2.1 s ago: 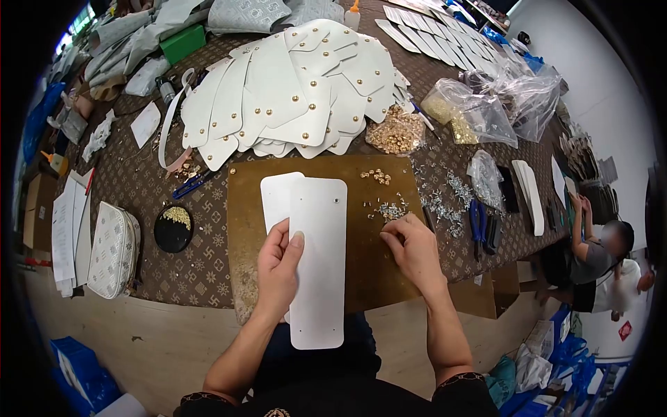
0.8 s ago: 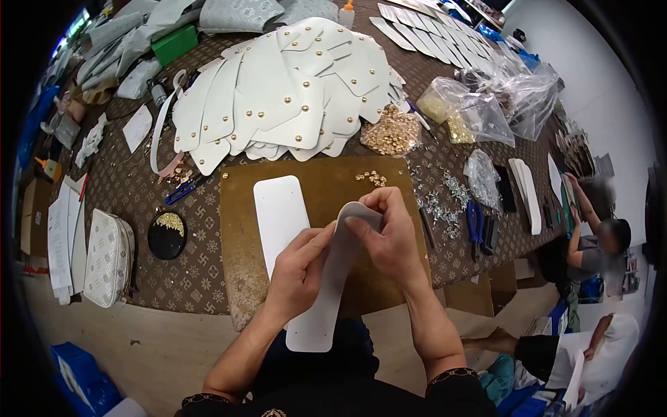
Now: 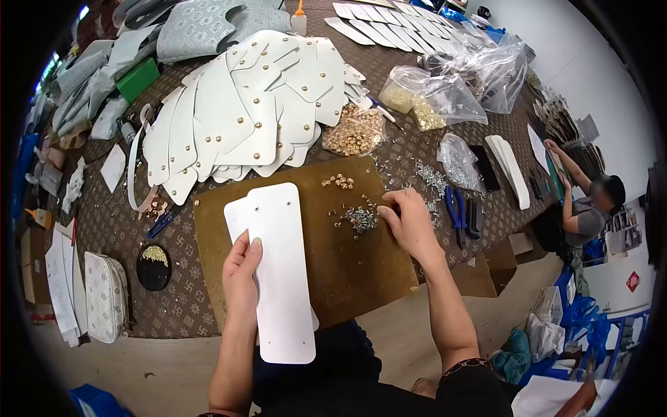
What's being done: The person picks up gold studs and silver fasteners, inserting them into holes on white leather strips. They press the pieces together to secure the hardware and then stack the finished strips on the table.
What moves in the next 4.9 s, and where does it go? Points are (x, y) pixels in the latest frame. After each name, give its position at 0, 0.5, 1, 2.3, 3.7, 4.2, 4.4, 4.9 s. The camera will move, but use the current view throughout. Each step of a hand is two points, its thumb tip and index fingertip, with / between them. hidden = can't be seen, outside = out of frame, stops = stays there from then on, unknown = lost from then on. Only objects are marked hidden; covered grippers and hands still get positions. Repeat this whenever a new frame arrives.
white leather strip: (281, 273) (277, 266) (288, 261) (271, 248) (251, 210) (225, 196) (213, 207) (195, 230)
left hand: (257, 242)/(262, 226) (260, 238)/(275, 227) (265, 235)/(276, 224) (235, 232)/(245, 216) (215, 222)/(227, 198) (246, 236)/(258, 224) (231, 241)/(241, 220) (237, 240)/(242, 232)
right hand: (385, 208)/(389, 199) (384, 213)/(385, 211) (380, 225)/(380, 216) (342, 212)/(344, 215) (315, 254)/(318, 244) (338, 218)/(331, 207) (343, 222)/(336, 212) (346, 223)/(339, 216)

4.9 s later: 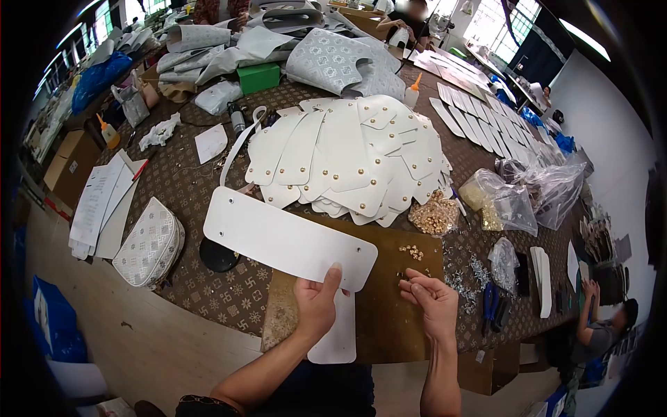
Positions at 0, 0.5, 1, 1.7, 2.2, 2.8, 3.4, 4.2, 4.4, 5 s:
white leather strip: (290, 241) (292, 263) (302, 275) (306, 294) (470, 172) (454, 189) stops
white leather strip: (338, 318) (338, 318) (338, 318) (338, 318) (338, 318) (361, 296) (334, 298) (407, 320) (405, 319) (397, 318)
left hand: (335, 265)/(338, 261) (346, 271)/(350, 257) (358, 283)/(364, 272) (367, 292)/(374, 283) (385, 299)/(389, 275) (347, 317)/(338, 271) (310, 295)/(315, 272) (387, 327)/(394, 298) (387, 325)/(396, 296) (381, 327)/(398, 292)
right hand: (416, 285)/(411, 278) (384, 297)/(381, 293) (373, 290)/(374, 284) (386, 286)/(397, 280) (481, 239)/(478, 235) (423, 299)/(429, 285) (436, 289)/(437, 287) (418, 295)/(422, 290) stops

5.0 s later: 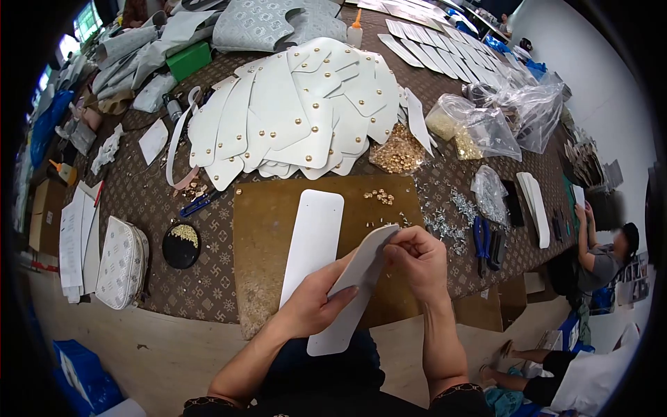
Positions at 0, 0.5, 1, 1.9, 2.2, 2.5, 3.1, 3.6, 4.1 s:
white leather strip: (353, 289) (310, 281) (313, 286) (332, 285) (338, 285) (340, 289) (343, 295) (344, 301) (340, 302)
left hand: (353, 292)/(364, 249) (313, 274)/(309, 242) (316, 272)/(311, 245) unknown
right hand: (386, 249)/(390, 237) (395, 231)/(396, 215) (394, 240)/(395, 237) (401, 226)/(401, 221) (399, 226)/(399, 219) (398, 231)/(399, 223) (376, 250)/(378, 239) (374, 255)/(381, 243) (375, 256)/(385, 230)

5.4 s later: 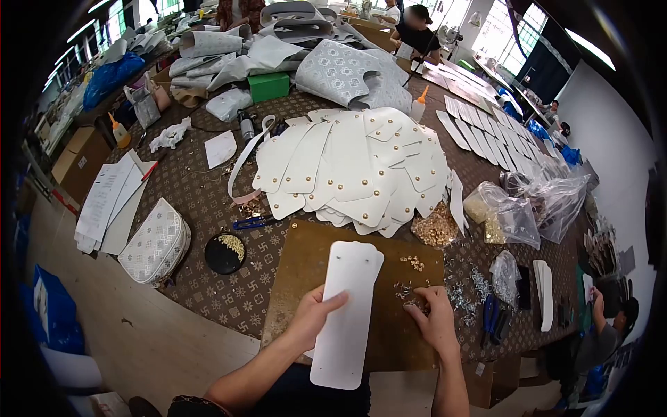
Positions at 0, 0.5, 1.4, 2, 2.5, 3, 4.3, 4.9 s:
white leather strip: (346, 315) (338, 290) (331, 266) (336, 263) (338, 263) (340, 261) (305, 269) (322, 278)
left hand: (350, 298)/(355, 291) (342, 296)/(342, 280) (347, 279)/(341, 267) (355, 280)/(349, 267) (361, 285)/(354, 271) (369, 291)/(364, 272) (342, 287)/(342, 279) (359, 291)/(363, 278)
right hand: (413, 308)/(418, 294) (424, 300)/(424, 299) (426, 293)/(421, 288) (420, 303)/(422, 297) (415, 308)/(419, 302) (412, 308)/(414, 302) (395, 324)/(400, 320) (388, 315)/(390, 309)

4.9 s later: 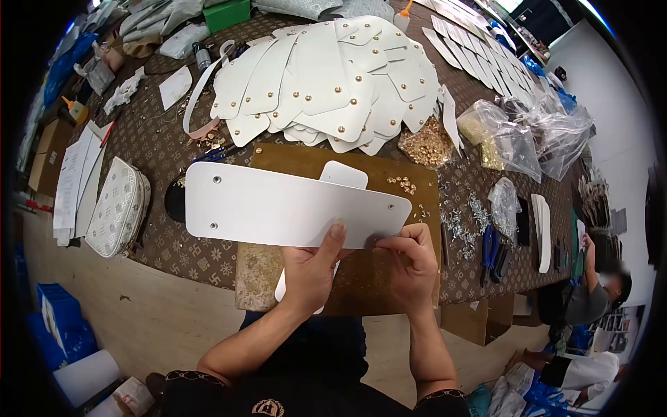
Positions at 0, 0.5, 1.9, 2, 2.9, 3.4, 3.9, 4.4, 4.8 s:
white leather strip: (298, 208) (304, 215) (454, 116) stops
white leather strip: (341, 179) (341, 179) (331, 235) (331, 235) (335, 241) (358, 246) (365, 250) (357, 258) (355, 261)
left hand: (336, 224)/(342, 206) (346, 230)/(349, 208) (339, 235)/(313, 196) (340, 230)/(316, 200) (334, 227)/(334, 212) (355, 239)/(355, 205) (361, 247)/(368, 210) (357, 251)/(366, 219) (355, 252)/(364, 223)
right hand: (377, 251)/(379, 244) (379, 249)/(382, 244) (403, 247)/(407, 238) (401, 250)/(403, 246) (417, 227)/(419, 229) (402, 215)/(404, 209) (403, 210)/(407, 204) (399, 218)/(404, 209) (399, 222)/(404, 204)

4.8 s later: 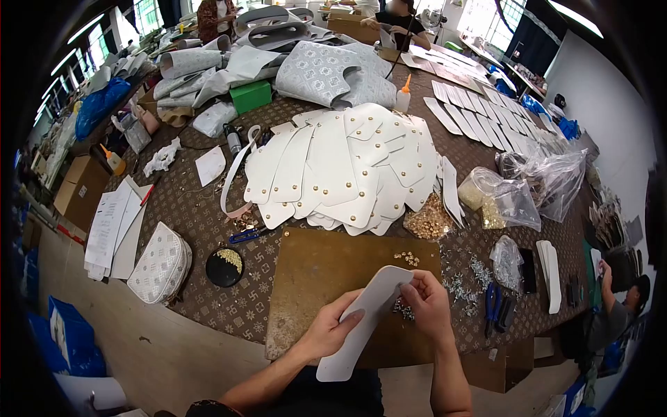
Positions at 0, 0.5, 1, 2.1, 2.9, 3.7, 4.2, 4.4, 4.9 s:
white leather strip: (363, 322) (341, 313) (342, 315) (360, 328) (356, 331) (355, 334) (332, 299) (331, 288) (327, 278)
left hand: (363, 316)/(371, 293) (341, 300)/(340, 281) (343, 304)/(342, 283) (363, 323)/(371, 284) (361, 324)/(372, 286) (361, 322)/(375, 290) (321, 289)/(329, 281) (325, 288)/(326, 275) (335, 290)/(330, 274)
right hand: (398, 291)/(403, 277) (402, 314)/(404, 312) (414, 298)/(415, 299) (385, 292)/(386, 286) (387, 292)/(388, 288) (385, 292)/(399, 282) (409, 333)/(413, 326) (402, 338)/(405, 333) (416, 312)/(416, 309)

